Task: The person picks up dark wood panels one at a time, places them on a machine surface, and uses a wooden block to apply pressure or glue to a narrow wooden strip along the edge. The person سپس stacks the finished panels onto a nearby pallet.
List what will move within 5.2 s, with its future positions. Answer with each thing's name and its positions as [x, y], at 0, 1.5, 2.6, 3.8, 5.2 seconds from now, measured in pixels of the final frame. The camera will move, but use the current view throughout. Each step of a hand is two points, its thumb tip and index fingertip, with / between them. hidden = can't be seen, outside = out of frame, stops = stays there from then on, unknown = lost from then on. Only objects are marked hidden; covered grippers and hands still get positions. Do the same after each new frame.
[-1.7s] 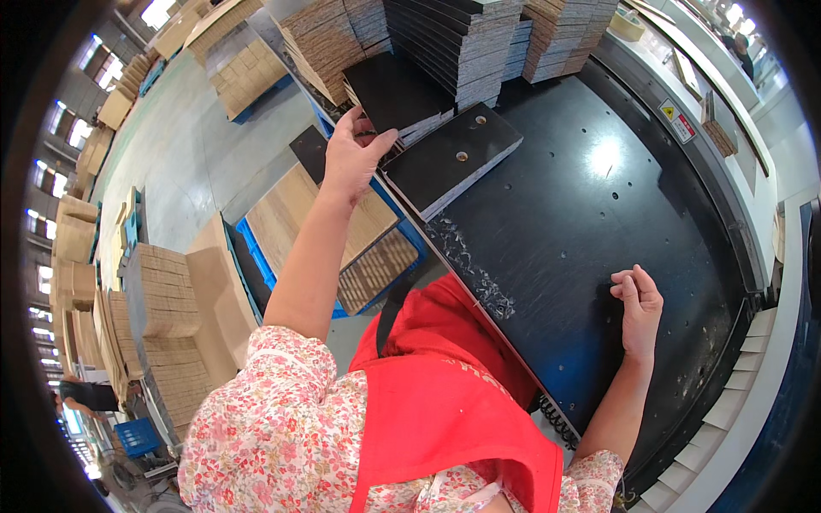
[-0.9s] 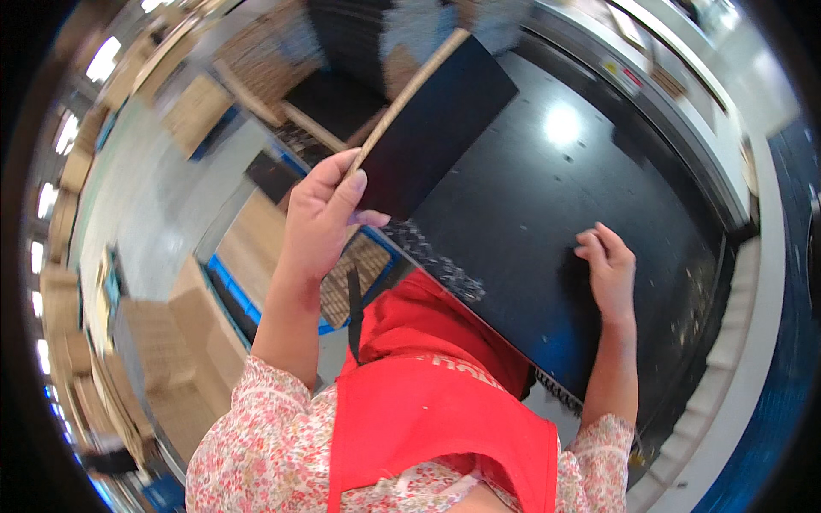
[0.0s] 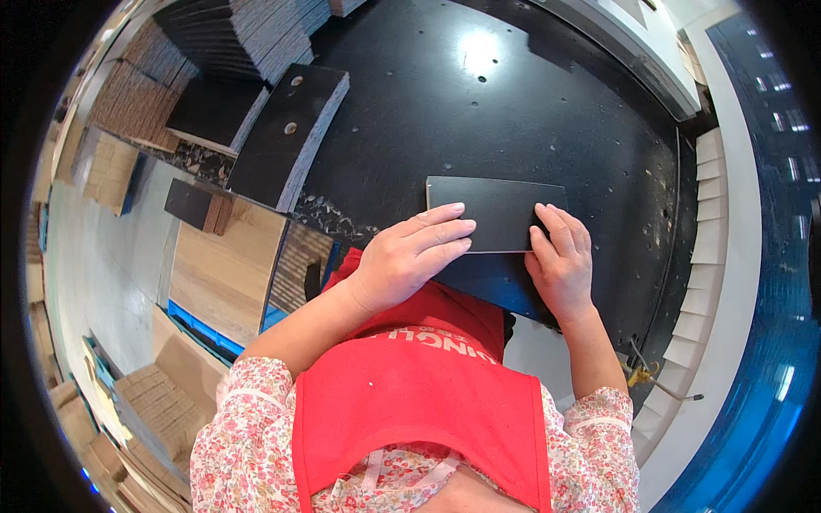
plain dark wood panel: [495, 214] [665, 178] [627, 137] [663, 121] [620, 163]
left hand: [451, 251]/[462, 243] [423, 190]/[427, 167] [416, 183]/[423, 167] [413, 181]/[417, 173] [430, 184]/[430, 177]
right hand: [533, 246]/[533, 231] [659, 213]/[666, 203] [637, 177]/[638, 167] [663, 141]/[664, 141] [628, 186]/[632, 175]

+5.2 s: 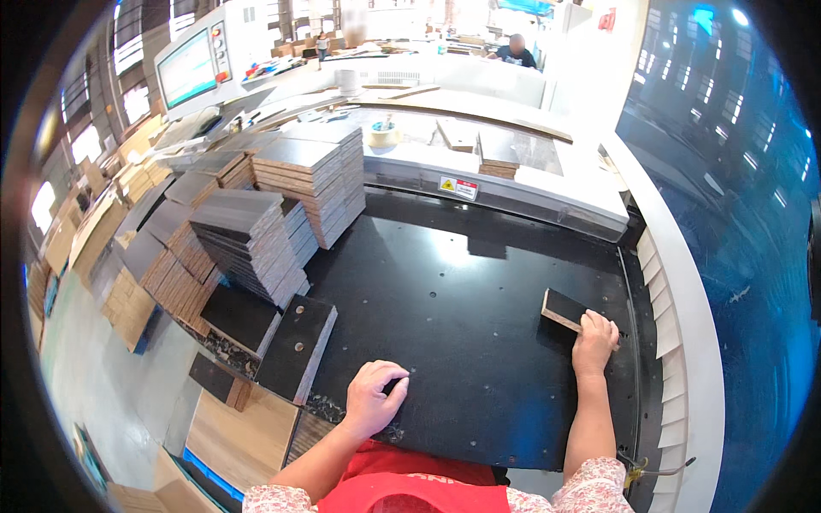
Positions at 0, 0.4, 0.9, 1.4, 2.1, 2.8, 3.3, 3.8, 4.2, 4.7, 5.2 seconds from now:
plain dark wood panel: [571, 314] [561, 315] [558, 315] stops
right hand: [583, 329]/[584, 318] [573, 331]/[573, 319] [570, 332]/[569, 319] [569, 331]/[568, 320] [569, 332]/[568, 320] [569, 332]/[568, 320] [569, 332]/[568, 320] [569, 332]/[568, 321] [570, 332]/[569, 320] [565, 332]/[564, 320] [563, 339]/[559, 324]

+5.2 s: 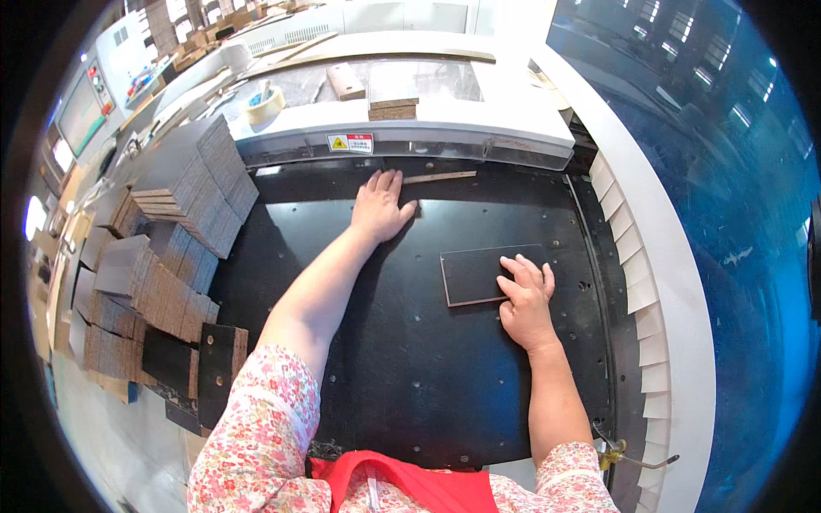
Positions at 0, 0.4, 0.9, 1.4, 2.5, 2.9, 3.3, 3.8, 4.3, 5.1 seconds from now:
plain dark wood panel: [491, 274] [496, 274] [482, 276] [481, 269] [548, 170] [545, 169] [548, 174] [548, 173] [538, 186] hidden
dark panel with two holes: [434, 171] [366, 243] [340, 288] [336, 288] [354, 258] [351, 261] [347, 265] [342, 267] [346, 291] [606, 231]
left hand: [411, 204]/[394, 171] [362, 285]/[351, 257] [341, 317]/[331, 297] [342, 316]/[329, 289] [341, 335]/[329, 301] [344, 332]/[331, 299] [349, 332]/[335, 300] [351, 326]/[333, 293] [355, 324]/[335, 283] [369, 327]/[362, 301]
right hand: [508, 297]/[498, 280] [460, 303]/[485, 284] [466, 295]/[492, 275] [468, 290]/[500, 272] [527, 179]/[559, 185] [528, 178]/[560, 191] [528, 181]/[561, 192] [527, 181]/[558, 190] [409, 282]/[405, 268] [611, 226]/[624, 207]

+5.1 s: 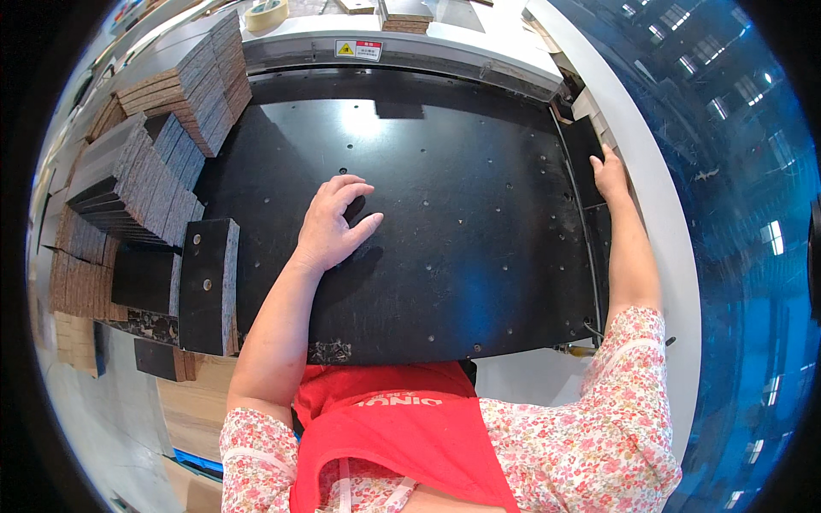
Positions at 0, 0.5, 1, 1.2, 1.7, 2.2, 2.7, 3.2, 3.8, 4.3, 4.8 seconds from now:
dark panel with two holes: [585, 160] [579, 169] [571, 170] [577, 175] [570, 164] [594, 138] [589, 143] [587, 139] [570, 157] stops
right hand: [590, 156]/[602, 143] [584, 159]/[595, 155] [582, 163]/[590, 171] [587, 166]/[592, 177] [577, 153]/[582, 159] [585, 151]/[589, 159] [586, 150]/[590, 157] [585, 149]/[590, 156] [574, 158]/[580, 148] [573, 157]/[582, 142] [566, 166]/[572, 167]

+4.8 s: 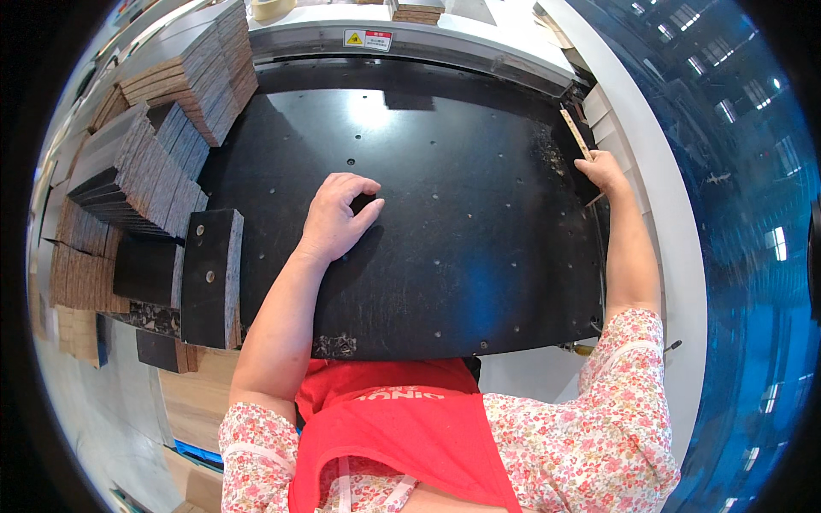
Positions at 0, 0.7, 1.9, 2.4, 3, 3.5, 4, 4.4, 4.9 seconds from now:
dark panel with two holes: [579, 151] [552, 172] [583, 169] [444, 225] [206, 274] [228, 306] hidden hidden hidden
small stack of drilled dark panels: [212, 277] [212, 277] [212, 277] [212, 277] [212, 277] [237, 315] [444, 198] [534, 163] [552, 170]
left hand: [375, 203]/[374, 188] [377, 203]/[374, 189] [379, 201]/[374, 188] [408, 221]/[379, 168] [206, 316]/[172, 317] [217, 343]/[211, 331] [413, 224]/[368, 152] [406, 229]/[408, 209] [351, 269]/[352, 256]
right hand: [577, 164]/[583, 165] [550, 187]/[574, 164] [587, 162]/[599, 156] [479, 218]/[465, 187] [274, 206]/[268, 174] [244, 271]/[252, 231] [465, 220]/[434, 144] [543, 180]/[552, 134] [559, 183]/[575, 143]

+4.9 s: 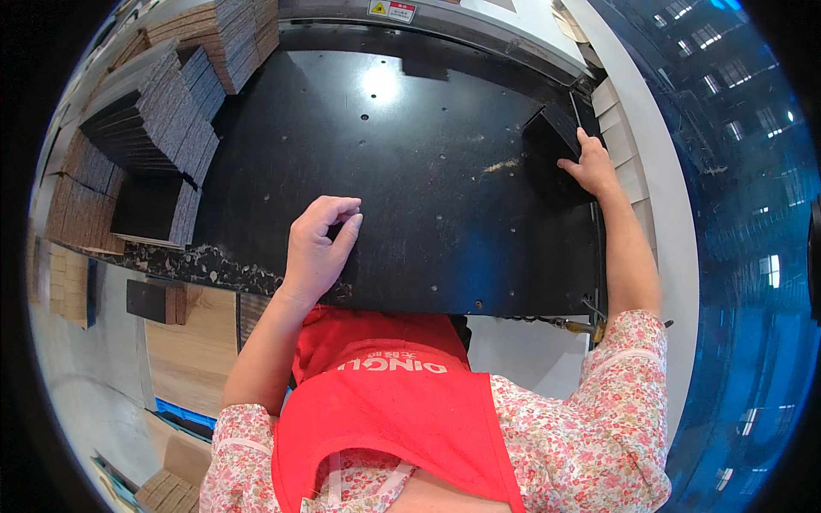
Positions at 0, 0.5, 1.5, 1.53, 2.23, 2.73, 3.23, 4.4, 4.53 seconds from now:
small stack of drilled dark panels: [554, 151] [558, 160] [392, 190] [393, 188] [389, 191] [397, 188] [342, 210] [132, 296] [134, 297]
left hand: [354, 217]/[356, 204] [356, 223]/[357, 213] [368, 221]/[312, 156] [369, 221]/[310, 155] [363, 231]/[298, 148] [363, 229]/[353, 153] [311, 264]/[279, 199] [125, 309]/[149, 313] [125, 307]/[148, 317]
right hand: [560, 164]/[578, 129] [559, 173]/[585, 138] [456, 225]/[474, 134] [463, 229]/[484, 140] [445, 216]/[439, 169] [442, 218]/[436, 171] [432, 190]/[412, 144] [388, 200]/[373, 182] [390, 203]/[373, 180]

